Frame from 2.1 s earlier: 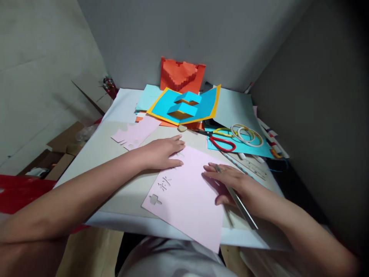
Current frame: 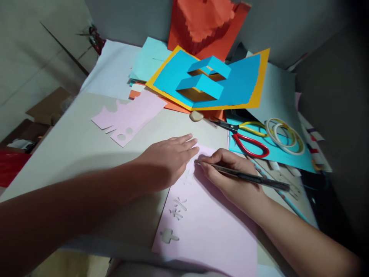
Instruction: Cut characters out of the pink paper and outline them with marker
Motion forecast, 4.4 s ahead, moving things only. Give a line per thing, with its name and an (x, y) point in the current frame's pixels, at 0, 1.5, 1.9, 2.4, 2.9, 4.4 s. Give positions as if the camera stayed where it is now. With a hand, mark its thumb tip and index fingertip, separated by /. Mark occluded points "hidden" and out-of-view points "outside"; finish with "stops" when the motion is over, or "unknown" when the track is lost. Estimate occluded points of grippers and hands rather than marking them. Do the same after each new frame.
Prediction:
silver craft knife: (243, 175) (239, 189) stops
right hand: (203, 165)/(205, 168) (201, 169)/(203, 174) (201, 169)/(204, 175) (201, 169)/(205, 175) (201, 169)/(206, 176) (203, 172)/(207, 179)

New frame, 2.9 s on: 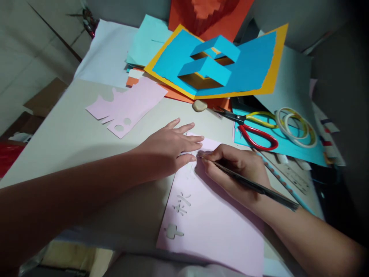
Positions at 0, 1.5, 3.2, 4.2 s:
silver craft knife: (249, 183) (249, 182) (249, 184) (251, 163)
right hand: (204, 162)/(210, 169) (206, 166)/(211, 173) (208, 168)/(210, 173) (205, 160)/(209, 161)

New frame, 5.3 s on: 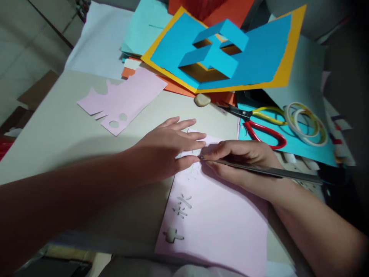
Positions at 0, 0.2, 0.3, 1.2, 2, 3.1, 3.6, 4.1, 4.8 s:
silver craft knife: (262, 170) (262, 169) (262, 169) (261, 168) (260, 165) (261, 166) (261, 181) (261, 185) (261, 186)
right hand: (209, 168)/(207, 164) (209, 167)/(208, 163) (209, 167)/(207, 162) (208, 167)/(207, 163) (207, 162)/(210, 161) (206, 158)/(210, 162) (208, 160)/(212, 166) stops

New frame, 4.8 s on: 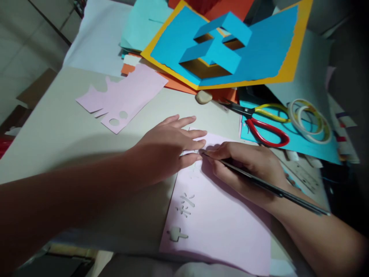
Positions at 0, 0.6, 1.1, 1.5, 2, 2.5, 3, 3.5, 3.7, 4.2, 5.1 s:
silver craft knife: (265, 184) (265, 190) (265, 193) (265, 193) (266, 190) (268, 187) (267, 180) (267, 180) (266, 184) (266, 190) (269, 185)
right hand: (212, 160)/(213, 166) (213, 162)/(216, 169) (213, 161)/(217, 170) (213, 163)/(219, 172) (212, 163)/(218, 174) (213, 163)/(220, 172) (212, 159)/(217, 165) (212, 160)/(217, 166) (211, 161)/(216, 168) (212, 163)/(216, 169) (212, 166)/(213, 168)

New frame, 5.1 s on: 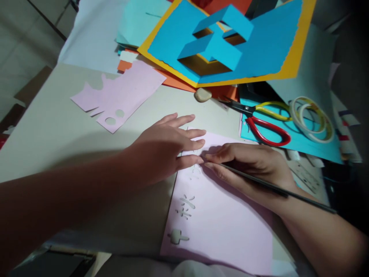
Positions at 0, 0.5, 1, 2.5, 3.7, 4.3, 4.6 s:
silver craft knife: (269, 186) (270, 181) (271, 181) (269, 171) (269, 189) stops

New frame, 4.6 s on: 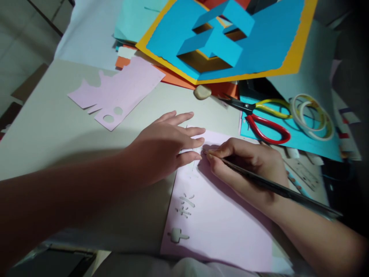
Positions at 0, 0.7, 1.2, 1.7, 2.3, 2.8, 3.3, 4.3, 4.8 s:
pink paper sheet with cut-out characters: (217, 205) (218, 205) (218, 206) (219, 201) (204, 198) (206, 205) (199, 182) (211, 160) (211, 160)
silver craft knife: (270, 185) (272, 182) (276, 177) (304, 230) (263, 254) (263, 234) (243, 212) (346, 241) (279, 220)
left hand: (197, 153)/(203, 145) (196, 154)/(203, 145) (197, 154)/(203, 145) (198, 151)/(206, 140) (197, 143)/(205, 131) (189, 139)/(201, 121) (183, 132)/(197, 123) (186, 168)/(206, 161) (187, 185)/(210, 169)
right hand: (210, 159)/(218, 168) (210, 159)/(217, 167) (211, 154)/(219, 162) (260, 177)/(242, 154) (236, 217)/(245, 185) (242, 211)/(224, 188) (230, 191)/(223, 163) (247, 189)/(213, 183) (207, 201)/(215, 202)

